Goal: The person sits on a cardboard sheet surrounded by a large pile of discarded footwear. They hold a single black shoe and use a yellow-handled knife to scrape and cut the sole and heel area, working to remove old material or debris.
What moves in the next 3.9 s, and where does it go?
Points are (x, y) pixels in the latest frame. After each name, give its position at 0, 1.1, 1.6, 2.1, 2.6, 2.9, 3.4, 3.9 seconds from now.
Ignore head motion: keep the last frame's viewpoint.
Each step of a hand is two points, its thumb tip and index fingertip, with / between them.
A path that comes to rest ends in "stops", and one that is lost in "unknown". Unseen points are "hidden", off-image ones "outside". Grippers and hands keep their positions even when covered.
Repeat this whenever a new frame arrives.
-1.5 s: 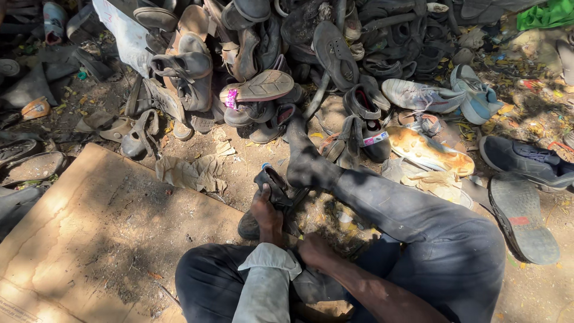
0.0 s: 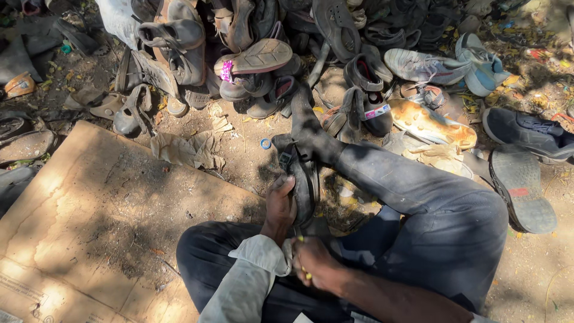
black shoe: (296, 179) (242, 170) (236, 188) (206, 206) (187, 240) (175, 240) (204, 171) (274, 169)
yellow-handled knife: (300, 240) (280, 214) (277, 199) (274, 213) (286, 206) (258, 206) (316, 215) (313, 204)
left hand: (293, 177)/(294, 178) (254, 185)/(247, 191) (261, 205)/(256, 208) (238, 213)/(232, 222) (227, 220)/(220, 228) (230, 220)/(223, 227) (236, 185)/(231, 189) (279, 198)/(267, 194)
right hand: (295, 247)/(293, 258) (288, 217)/(278, 207) (288, 213)/(280, 207) (288, 226)/(277, 210) (295, 217)/(284, 204) (270, 218)/(260, 209) (321, 223)/(315, 206) (316, 211)/(313, 194)

